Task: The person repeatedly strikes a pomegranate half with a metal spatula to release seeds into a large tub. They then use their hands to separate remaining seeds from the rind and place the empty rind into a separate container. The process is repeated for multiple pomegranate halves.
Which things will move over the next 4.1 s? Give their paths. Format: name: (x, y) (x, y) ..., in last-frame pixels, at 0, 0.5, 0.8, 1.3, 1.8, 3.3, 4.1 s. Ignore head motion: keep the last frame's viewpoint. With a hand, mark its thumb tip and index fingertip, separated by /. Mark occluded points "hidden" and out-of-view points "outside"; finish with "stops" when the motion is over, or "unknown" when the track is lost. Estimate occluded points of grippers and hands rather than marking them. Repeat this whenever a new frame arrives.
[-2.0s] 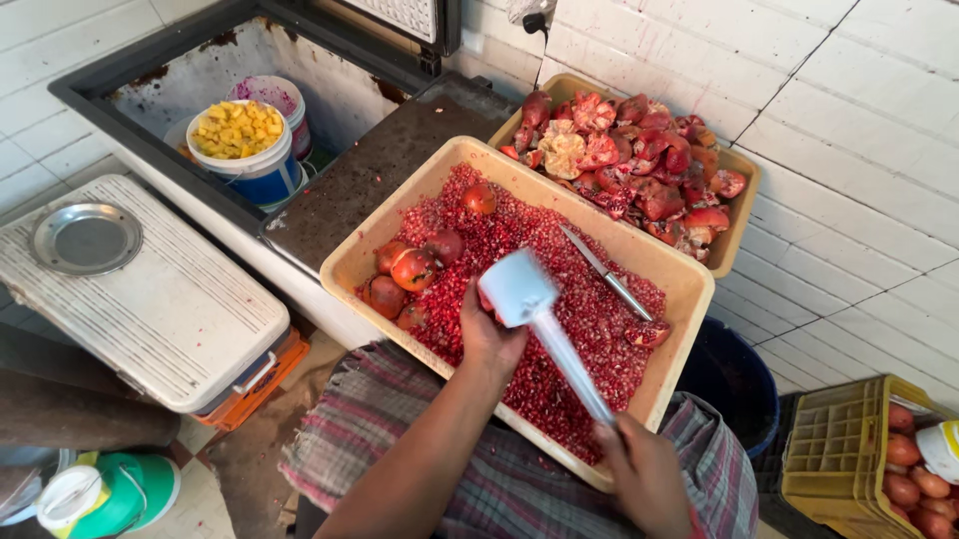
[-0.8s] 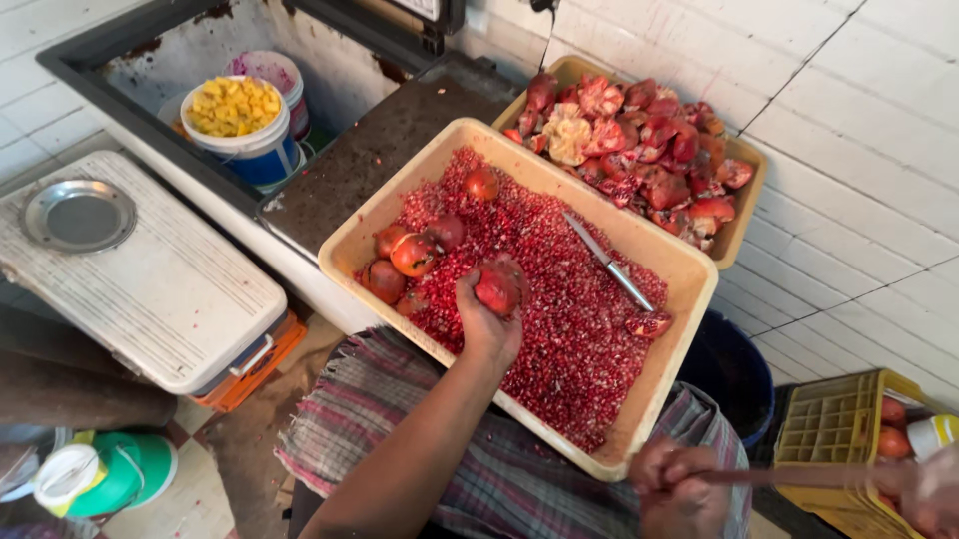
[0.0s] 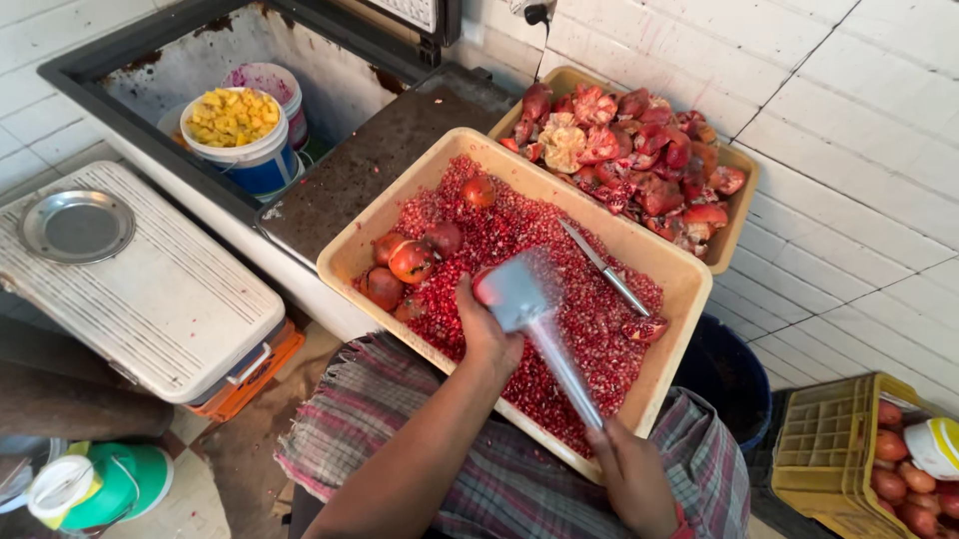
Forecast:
metal spatula: (548, 341) (589, 333) (612, 328) (829, 474) (575, 327) hidden (570, 336)
red pomegranate half: (489, 286) (501, 292) (501, 288) (505, 279) (496, 287) (513, 284) (512, 256)
left hand: (462, 277)/(502, 267) (469, 276)/(502, 269) (465, 273)/(485, 267) (474, 264)/(497, 268) (465, 271)/(498, 267) (483, 261)/(504, 256) (485, 267)/(503, 266)
right hand: (591, 432)/(599, 439) (668, 449)/(648, 452) (636, 453)/(638, 442) (668, 466)/(654, 465) (623, 446)/(625, 441) (703, 464)/(675, 457) (613, 438)/(615, 442)

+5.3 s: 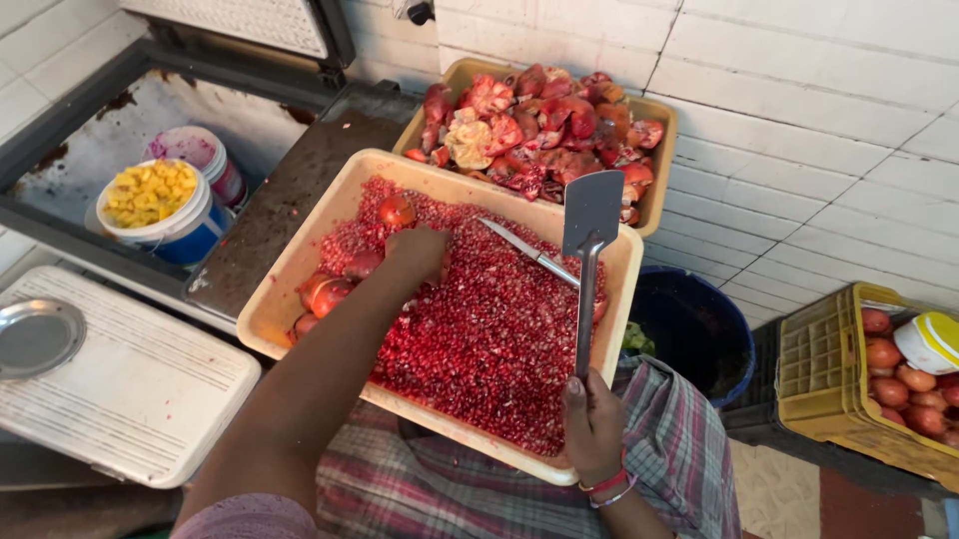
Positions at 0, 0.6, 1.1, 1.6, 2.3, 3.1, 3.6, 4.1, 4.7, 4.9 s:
metal spatula: (589, 269) (601, 261) (597, 266) (585, 265) (591, 262) (638, 268) (644, 277) (504, 307) (510, 300) (517, 294)
red pomegranate half: hidden (429, 255) (429, 265) (429, 272) (443, 285) hidden hidden hidden hidden hidden
pinkish pomegranate half: (596, 307) (596, 307) (596, 307) (596, 307) (596, 307) (596, 307) (569, 303) (520, 387) (517, 380) (518, 378)
left hand: (436, 279)/(442, 253) (417, 272)/(427, 265) (422, 270)/(426, 273) (422, 283)/(431, 281) (435, 302)/(439, 292) (573, 261)/(575, 234) (565, 312)/(568, 288) (523, 391)/(529, 350) (519, 391)/(519, 355) (517, 381)/(512, 348)
right hand: (572, 379)/(561, 386) (578, 373)/(570, 391) (577, 376)/(569, 392) (571, 375)/(570, 394) (575, 375)/(570, 392) (594, 376)/(580, 392) (575, 373)/(570, 375) (521, 412)/(511, 385) (522, 396)/(525, 367) (523, 389)/(530, 360)

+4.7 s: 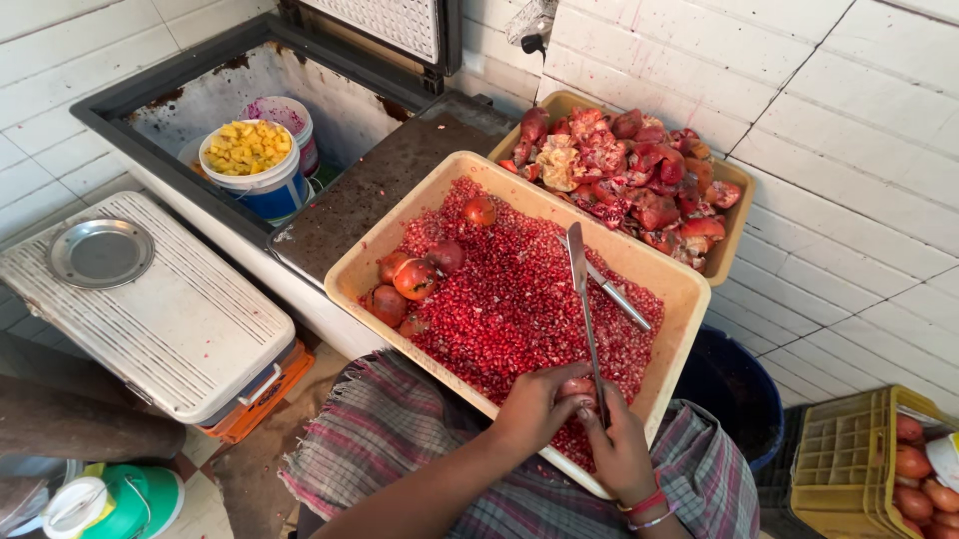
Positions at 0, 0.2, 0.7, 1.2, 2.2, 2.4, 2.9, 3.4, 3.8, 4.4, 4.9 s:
metal spatula: (586, 314) (594, 311) (578, 297) (536, 344) (568, 354) (659, 360) (542, 356) (663, 358) (770, 419) (634, 349) (586, 360)
pinkish pomegranate half: (578, 391) (582, 389) (559, 362) (535, 341) (499, 309) (496, 300) (497, 304) (499, 309) (496, 297) stops
left hand: (581, 400)/(587, 367) (584, 390)/(585, 357) (556, 341)/(557, 333) (477, 283)/(504, 273) (466, 299)/(494, 291) (466, 291)/(491, 284) (470, 303)/(499, 296) (466, 294)/(490, 287) (470, 288)/(485, 285) (466, 289)/(501, 280) (467, 288)/(504, 285)
right hand: (581, 406)/(587, 381) (583, 400)/(593, 375) (586, 384)/(596, 360) (586, 425)/(603, 441) (596, 447)/(595, 435) (647, 455)/(628, 447) (593, 442)/(602, 454) (648, 465)/(640, 453) (613, 453)/(614, 436) (644, 461)/(640, 451) (613, 450)/(617, 437)

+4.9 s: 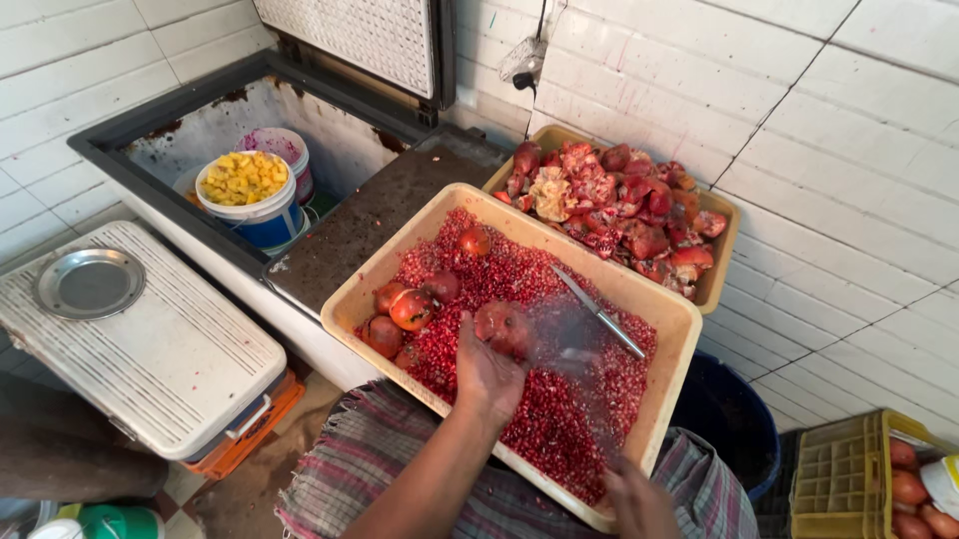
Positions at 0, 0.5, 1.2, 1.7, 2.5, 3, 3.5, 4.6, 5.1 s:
metal spatula: (584, 382) (595, 361) (644, 343) (620, 328) (583, 373) (553, 382) (526, 390) (553, 341) (566, 339)
pinkish pomegranate half: (503, 328) (504, 326) (648, 179) hidden hidden hidden hidden hidden hidden
left hand: (467, 312)/(504, 309) (461, 314)/(492, 305) (571, 183)/(585, 189) (486, 344)/(483, 332) (482, 351)/(475, 318) (477, 352)/(474, 323) (473, 358)/(474, 326) (471, 352)/(471, 335) (393, 352)/(386, 299)
right hand: (614, 474)/(617, 460) (635, 478)/(635, 468) (636, 438)/(632, 444) (618, 427)/(634, 403) (617, 447)/(627, 425) unknown

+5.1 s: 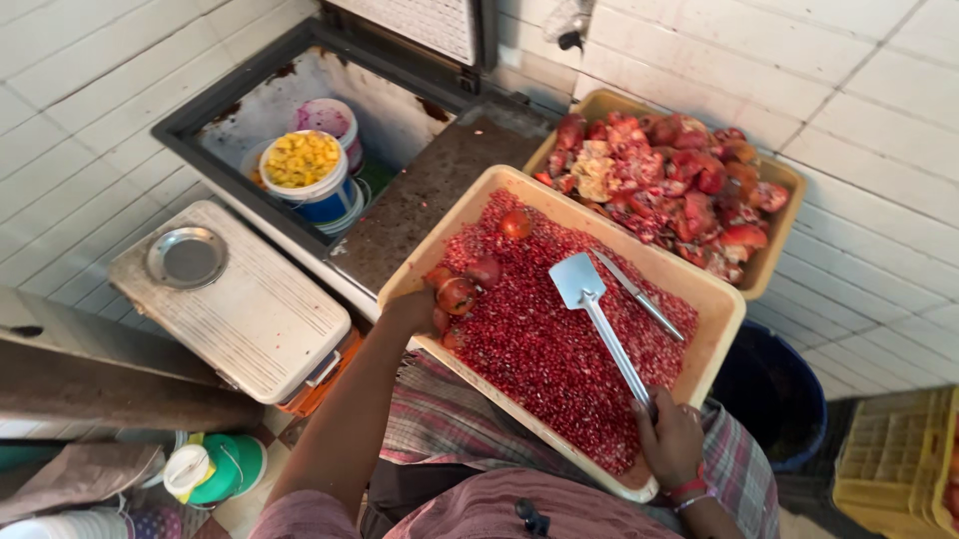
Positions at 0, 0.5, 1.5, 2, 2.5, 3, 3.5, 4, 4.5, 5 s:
metal spatula: (599, 322) (629, 316) (659, 322) (565, 360) (579, 360) stops
steel knife: (637, 295) (637, 295) (637, 295) (637, 295) (634, 290) (674, 293) (658, 241) (651, 231) (653, 237) (654, 244)
scored pomegranate: (435, 316) (469, 330) (642, 371) stops
small pomegranate piece: hidden hidden (552, 355) (536, 361) (543, 344) (620, 217) (624, 215) hidden hidden hidden
left hand: (438, 333)/(431, 284) (483, 360)/(468, 306) (560, 388)/(552, 330) (527, 354)/(533, 335) (551, 361)/(545, 327) (621, 227)/(617, 207) (618, 214)/(610, 212) (612, 209)/(604, 205) (617, 204)/(609, 206) (612, 211)/(606, 211)
right hand: (635, 403)/(646, 395) (641, 407)/(634, 404) (640, 399)/(647, 382) (609, 409)/(618, 399) (664, 319)/(662, 310) (680, 325)/(683, 317) (669, 271)/(674, 241) (669, 261)/(665, 238) (665, 244)/(661, 238) (662, 261)/(660, 253)

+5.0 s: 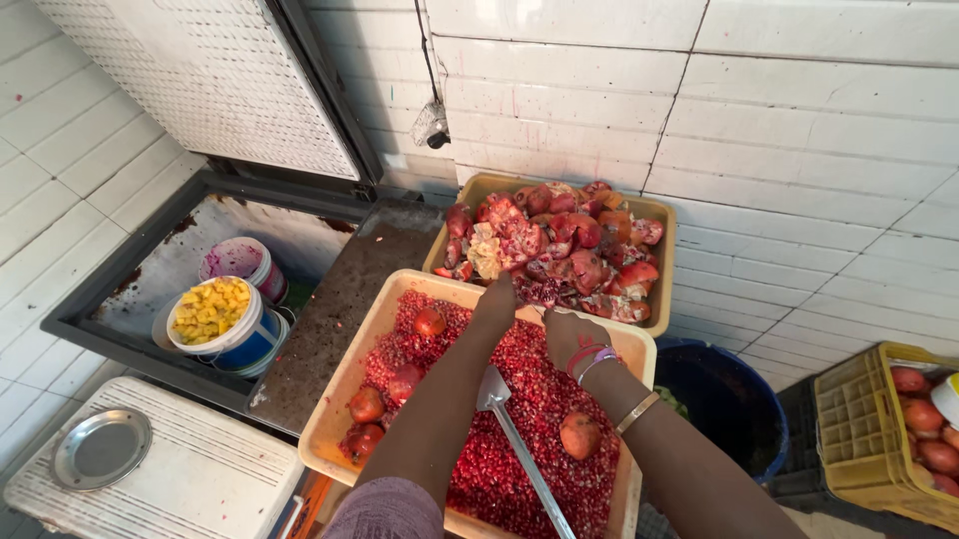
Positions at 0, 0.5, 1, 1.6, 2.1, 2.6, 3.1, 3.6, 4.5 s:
metal spatula: (517, 446) (517, 446) (517, 446) (514, 431) (576, 366) (547, 424) (530, 433) (715, 467) (614, 421)
steel knife: (542, 313) (546, 318) (536, 339) (541, 381) stops
small pomegranate piece: hidden (489, 290) (464, 343) (425, 423) (428, 415) (440, 405) (442, 412) (453, 414) (453, 416)
left hand: (507, 284)/(504, 284) (503, 294)/(487, 285) (473, 356)/(457, 328) (419, 440)/(419, 394) (398, 412)/(420, 392) (411, 408)/(437, 390) (422, 410)/(448, 394) (428, 413)/(453, 401) (432, 412)/(450, 399)
right hand: (554, 326)/(552, 319) (554, 333)/(550, 320) (546, 356)/(542, 330) (533, 510)/(549, 504) (592, 497)/(585, 500) (585, 514)/(580, 519) (587, 530)/(587, 522) (597, 526)/(595, 530) (632, 527)/(626, 528)

